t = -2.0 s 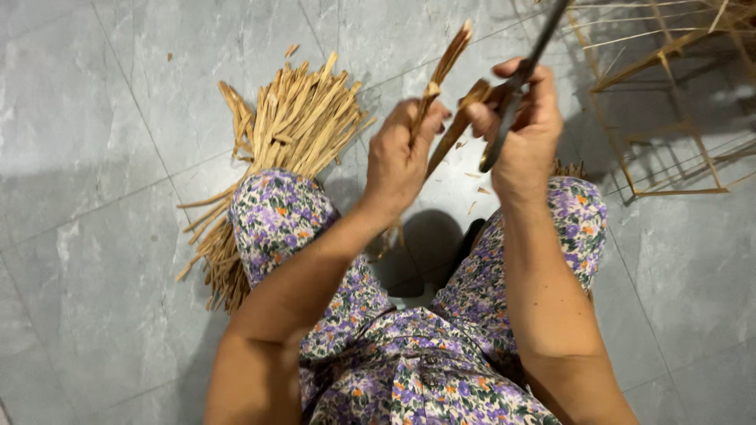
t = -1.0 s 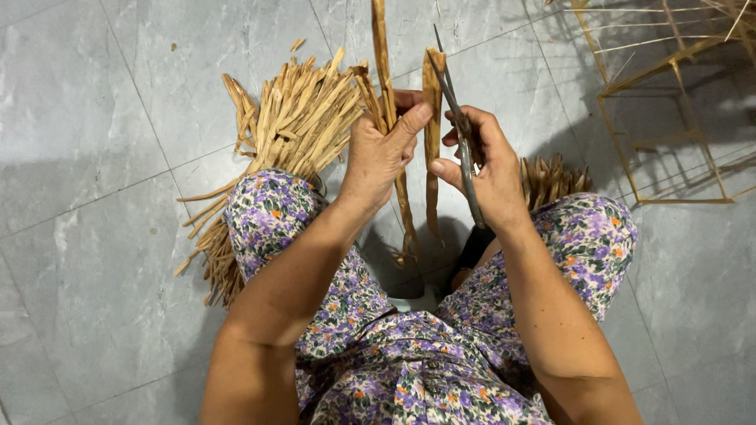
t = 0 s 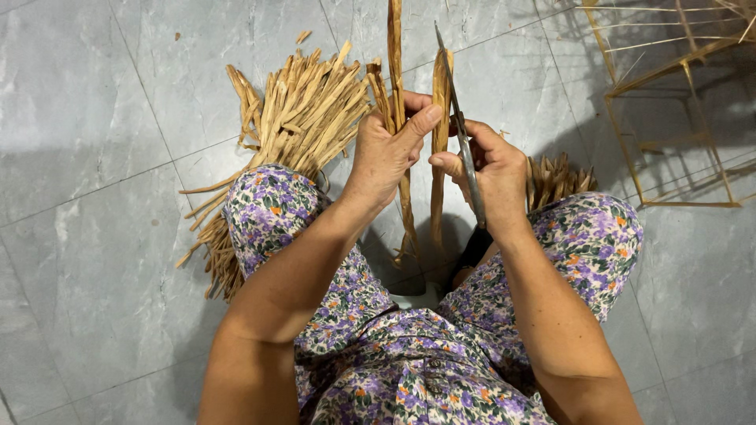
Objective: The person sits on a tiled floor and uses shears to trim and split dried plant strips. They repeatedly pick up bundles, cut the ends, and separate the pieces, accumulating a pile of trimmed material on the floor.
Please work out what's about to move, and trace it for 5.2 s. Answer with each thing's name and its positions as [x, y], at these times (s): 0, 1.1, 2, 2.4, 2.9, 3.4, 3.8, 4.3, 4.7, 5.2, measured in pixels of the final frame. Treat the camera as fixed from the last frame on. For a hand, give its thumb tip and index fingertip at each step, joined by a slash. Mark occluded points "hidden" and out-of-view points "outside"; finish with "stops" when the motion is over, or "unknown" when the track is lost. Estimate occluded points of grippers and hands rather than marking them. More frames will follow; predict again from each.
large metal shears: [459, 123] [495, 102] [547, 94] [543, 95] [462, 125] [462, 130] [502, 113] [451, 129] [453, 128] [468, 124]
small bunch of dried plant strips: [406, 125] [436, 148] [439, 161] [432, 147] [413, 134] [412, 134] [415, 135] [415, 126] [429, 128] [412, 123]
left hand: [435, 112]/[433, 113] [453, 145]/[456, 131] [474, 155]/[470, 146] [465, 137]/[456, 132] [445, 117]/[434, 112] [446, 119]/[433, 116] [446, 117]/[447, 114] [426, 103]/[438, 108] [448, 107]/[449, 102] [448, 111]/[443, 101]
right hand: [432, 158]/[448, 127] [466, 125]/[485, 97] [487, 127]/[518, 94] [486, 128]/[512, 91] [431, 168]/[457, 117] [431, 167]/[451, 134] [454, 143]/[478, 115] [429, 159]/[446, 124] [435, 150]/[453, 122] [441, 148]/[466, 119]

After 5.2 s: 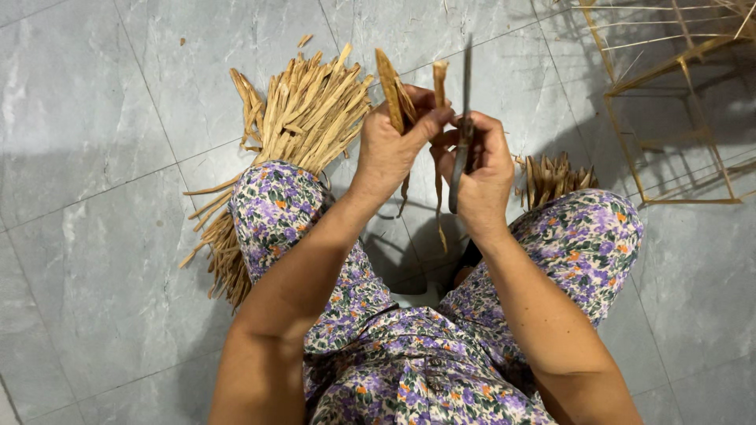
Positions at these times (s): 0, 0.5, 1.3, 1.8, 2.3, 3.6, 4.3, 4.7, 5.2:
large metal shears: [464, 125] [454, 122] [456, 124] [454, 125] [476, 116] [490, 112] [459, 94] [728, 196] [601, 222]
small bunch of dried plant strips: [409, 124] [406, 124] [415, 129] [413, 130] [417, 128] [434, 151] [427, 93] [529, 199] [581, 252]
left hand: [444, 112]/[439, 103] [433, 107]/[432, 112] [443, 115]/[436, 127] [441, 112]/[437, 124] [431, 98]/[435, 111] [463, 144]/[460, 133] [439, 97]/[442, 73] [432, 99]/[432, 86] [420, 91]/[417, 86]
right hand: [438, 149]/[462, 120] [427, 161]/[459, 119] [425, 160]/[451, 127] [424, 157]/[443, 131] [433, 147]/[462, 117] [468, 129]/[487, 100] [437, 126]/[459, 95] [686, 195]/[718, 168] [592, 214]/[607, 213]

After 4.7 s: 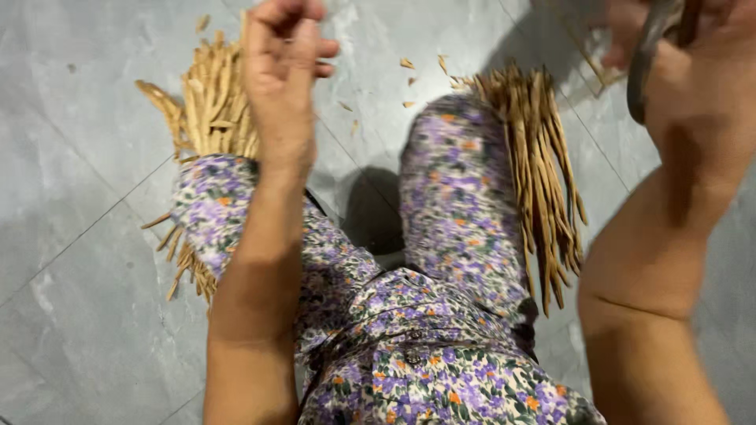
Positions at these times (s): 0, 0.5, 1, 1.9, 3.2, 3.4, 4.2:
large metal shears: [661, 29] [562, 114] [557, 72] [352, 6] outside outside outside
small bunch of dried plant strips: [467, 112] [549, 152] [546, 151] hidden hidden hidden hidden
handful of dried plant strips: hidden hidden hidden [217, 129] [362, 35] [355, 45] [369, 58]
left hand: [306, 29]/[302, 14] [290, 24]/[287, 19] [91, 24]/[96, 35] [238, 123]/[231, 114] [374, 43]/[375, 17] [371, 43]/[380, 31] [391, 58]/[393, 51]
right hand: [617, 46]/outside [551, 108]/[566, 102] [558, 83]/[560, 70] [340, 62]/[342, 29] outside outside [395, 3]/outside

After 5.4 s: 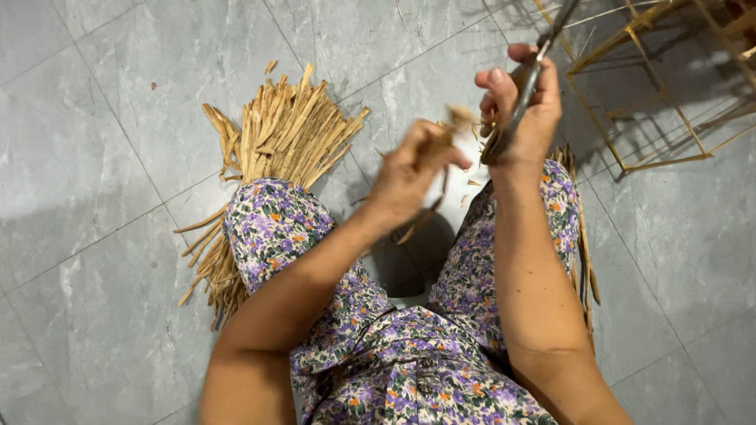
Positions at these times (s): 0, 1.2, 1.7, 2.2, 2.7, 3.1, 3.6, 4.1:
large metal shears: [534, 64] [434, 112] [432, 113] [415, 128] [435, 124] [409, 136] [421, 124] [421, 124]
handful of dried plant strips: [431, 153] [388, 124] [386, 125] [372, 123] [372, 123] [362, 122] [378, 126] [379, 126]
left hand: [451, 150]/[448, 144] [403, 116]/[402, 112] [402, 117]/[400, 113] [374, 102]/[404, 93] [381, 108]/[404, 97] [371, 107]/[391, 120] [392, 116]/[409, 124] [393, 116]/[411, 125]
right hand: [489, 72]/[508, 54] [406, 149]/[423, 117] [406, 147]/[421, 125] [392, 162]/[409, 129] [400, 155]/[421, 121] [385, 169]/[403, 141] [393, 156]/[409, 123] [397, 159]/[410, 131]

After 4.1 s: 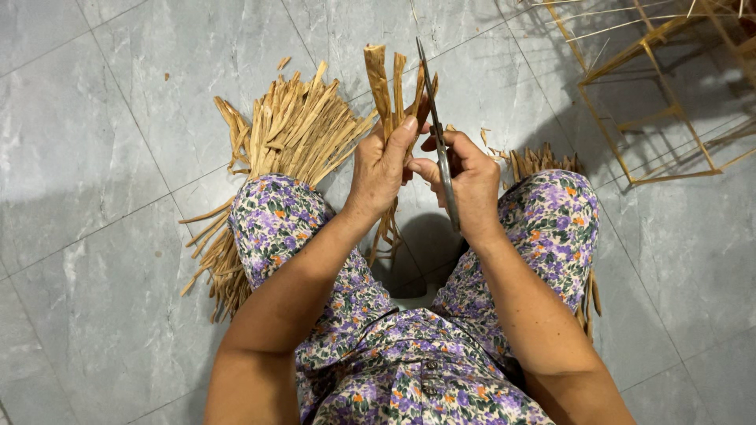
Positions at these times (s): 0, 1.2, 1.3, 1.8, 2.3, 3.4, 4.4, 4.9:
large metal shears: [437, 130] [428, 147] [429, 143] [443, 144] [482, 126] [477, 129] [447, 133] [473, 124]
handful of dried plant strips: [395, 130] [389, 131] [391, 132] [408, 140] [409, 141] [414, 150] [411, 149] [388, 138]
left hand: [410, 121]/[426, 130] [395, 117]/[416, 132] [400, 120]/[417, 128] [418, 133]/[432, 125] [425, 133]/[435, 137] [424, 137]/[433, 146] [419, 133]/[429, 141] [393, 102]/[410, 115]
right hand: [411, 164]/[425, 136] [405, 175]/[421, 157] [407, 173]/[422, 154] [415, 166]/[425, 147] [437, 149]/[456, 132] [442, 148]/[459, 121] [420, 163]/[434, 138] [452, 140]/[447, 134]

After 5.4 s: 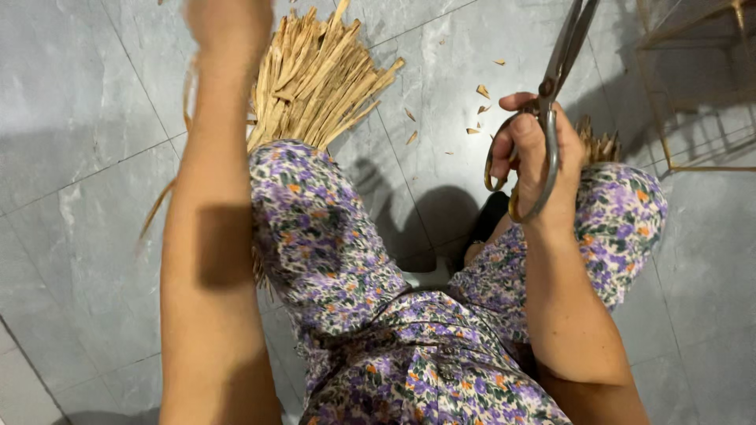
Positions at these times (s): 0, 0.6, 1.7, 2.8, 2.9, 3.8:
large metal shears: [548, 90] [538, 62] [523, 72] [560, 82] [554, 80] [527, 94]
handful of dried plant strips: [213, 35] [298, 79] outside [489, 62] [483, 62] [478, 73]
long thin dried plant strip: hidden hidden hidden [210, 209] [196, 217] [196, 217]
left hand: outside [314, 79]/[301, 60] outside [530, 48]/[520, 45] [522, 51]/[508, 43] [512, 61]/[503, 66]
right hand: [523, 114]/[507, 107] [510, 84]/[504, 82] [491, 101]/[490, 87] [503, 110]/[531, 77] [505, 113]/[531, 75] [488, 118]/[508, 92]

